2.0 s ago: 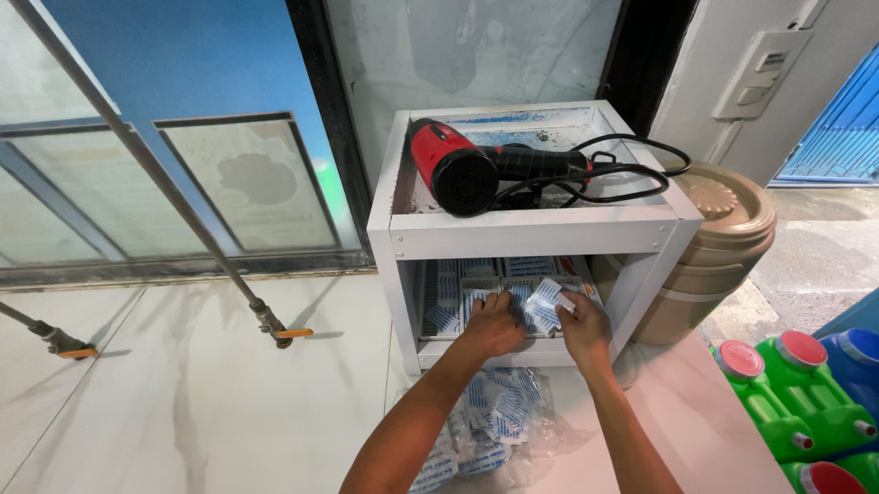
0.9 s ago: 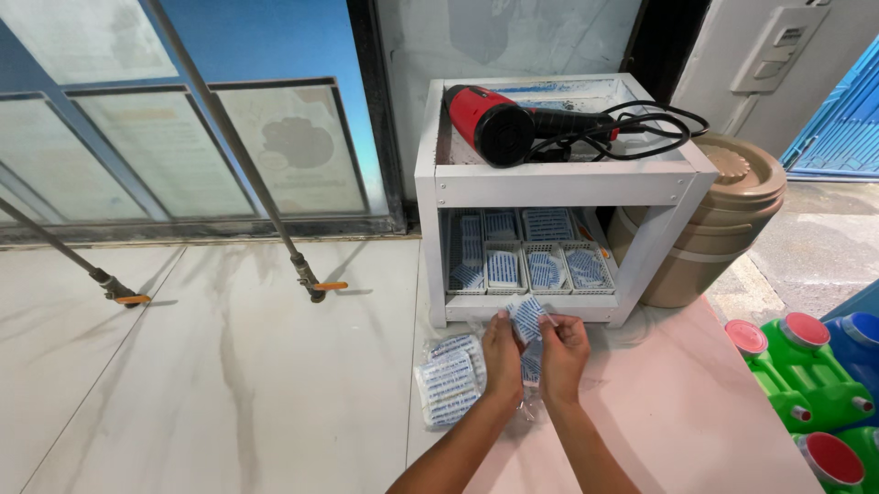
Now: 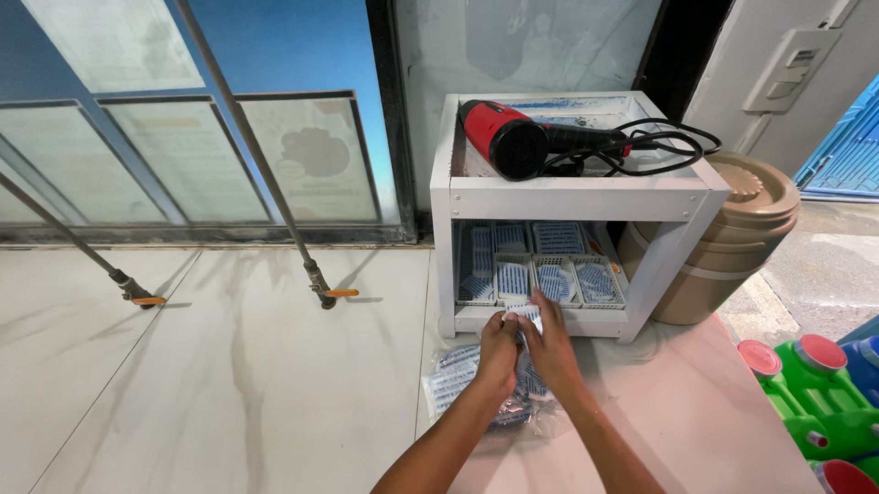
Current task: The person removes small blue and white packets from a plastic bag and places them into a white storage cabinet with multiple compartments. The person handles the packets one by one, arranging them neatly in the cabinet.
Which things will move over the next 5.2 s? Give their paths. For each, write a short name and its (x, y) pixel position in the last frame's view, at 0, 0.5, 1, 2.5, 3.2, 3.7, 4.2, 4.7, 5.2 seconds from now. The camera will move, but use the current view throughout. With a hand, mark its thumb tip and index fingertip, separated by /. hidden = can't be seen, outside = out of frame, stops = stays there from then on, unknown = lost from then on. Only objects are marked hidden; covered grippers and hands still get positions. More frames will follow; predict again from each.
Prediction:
clear plastic bag of packets: (488, 384) (488, 384) (488, 384) (488, 384) (502, 389) (503, 389) (499, 388) (504, 391) (502, 397)
blue and white packet: (527, 320) (557, 271) (556, 278) stops
blue and white packet: (512, 322) (516, 272) (477, 278) (483, 286) stops
bunch of blue and white packets: hidden hidden hidden hidden hidden hidden hidden (516, 366) (529, 341)
left hand: (513, 315)/(523, 313) (521, 284)/(518, 279) (484, 295)/(483, 289) (540, 301)/(553, 294) (500, 378)/(503, 355) (494, 373)/(505, 352) (484, 377)/(499, 349) (495, 370)/(505, 347) (524, 342)/(515, 327)
right hand: (522, 317)/(532, 290) (561, 273)/(566, 263) (568, 268)/(558, 264) (540, 386)/(533, 367) (515, 391)/(519, 359) (509, 371)/(515, 372) (511, 378)/(518, 357) (522, 373)/(519, 365) (547, 333)/(537, 331)

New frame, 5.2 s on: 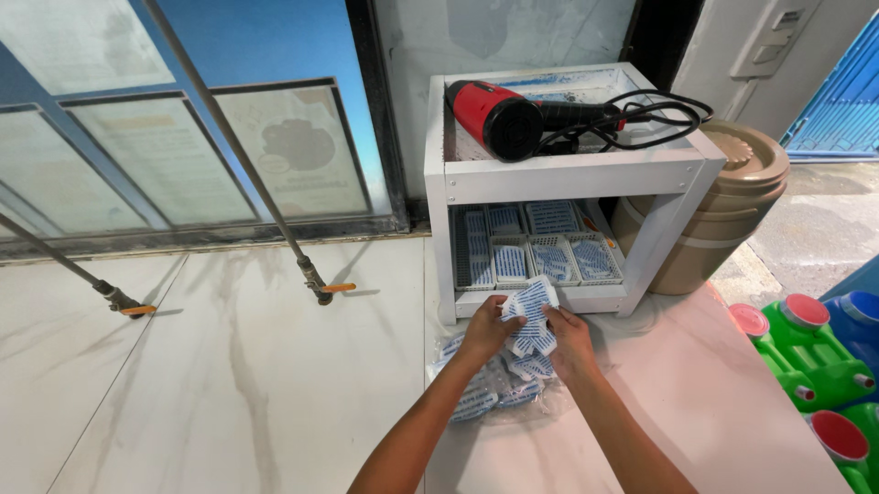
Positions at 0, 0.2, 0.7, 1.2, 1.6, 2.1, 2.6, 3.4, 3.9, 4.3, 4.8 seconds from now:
bunch of blue and white packets: (529, 318) (529, 314) (513, 322) (507, 330) (506, 329) (505, 328) (508, 327) (502, 324) (513, 324) (500, 314) (502, 309)
few blue and white packets: hidden hidden (545, 281) (553, 252) (554, 252) (553, 252) (561, 256) (548, 252) stops
left hand: (524, 319)/(514, 305) (524, 315)/(521, 307) (507, 316)/(508, 309) (501, 321)/(503, 319) (500, 321)/(502, 318) (498, 320)/(502, 317) (501, 320)/(505, 316) (494, 317)/(498, 312) (506, 315)/(510, 309) (491, 307)/(495, 303) (492, 302)/(495, 297)
right hand: (546, 309)/(536, 307) (541, 304)/(538, 297) (558, 288)/(553, 285) (558, 250)/(563, 245) (559, 230)/(564, 248) (560, 254)/(562, 250) (573, 247)/(573, 238) (568, 250)/(553, 240) (579, 233)/(578, 235) (553, 257)/(546, 251) (555, 261)/(552, 257)

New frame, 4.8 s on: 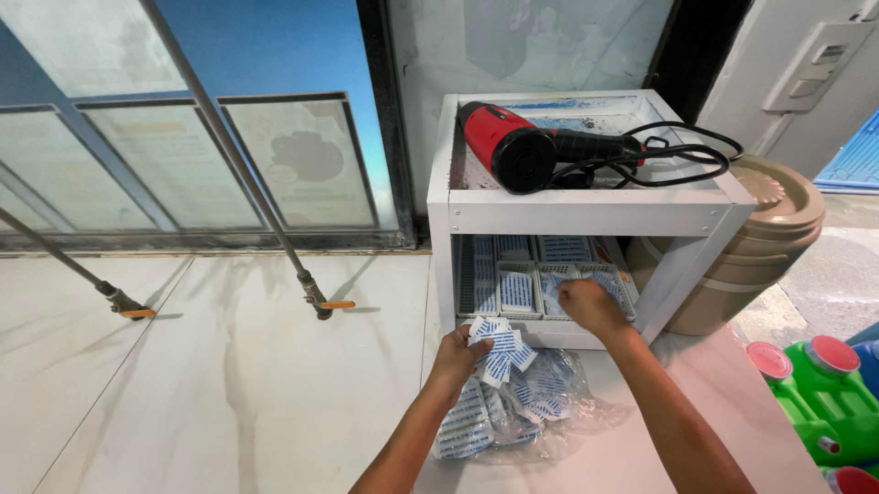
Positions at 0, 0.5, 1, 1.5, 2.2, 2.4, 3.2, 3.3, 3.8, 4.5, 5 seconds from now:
bunch of blue and white packets: (501, 349) (499, 338) (505, 327) (494, 343) (503, 360) (505, 357) (505, 337) (503, 331) (507, 331) (514, 322) (526, 324)
left hand: (492, 340)/(496, 335) (490, 330)/(494, 327) (495, 324)/(501, 320) (486, 337)/(495, 334) (489, 333)/(501, 337) (492, 330)/(493, 342) (488, 336)/(493, 331) (487, 334)/(491, 330) (496, 329)/(500, 326) (505, 323)/(517, 324) (509, 326)/(516, 322)
right hand: (563, 297)/(560, 292) (558, 284)/(556, 285) (529, 333)/(529, 328) (572, 336)/(568, 326) (516, 357)/(500, 333) (516, 360)/(513, 346) (530, 348)/(531, 340) (525, 349)/(527, 341) (520, 354)/(517, 349) (521, 338)/(524, 324) (535, 335)/(531, 324)

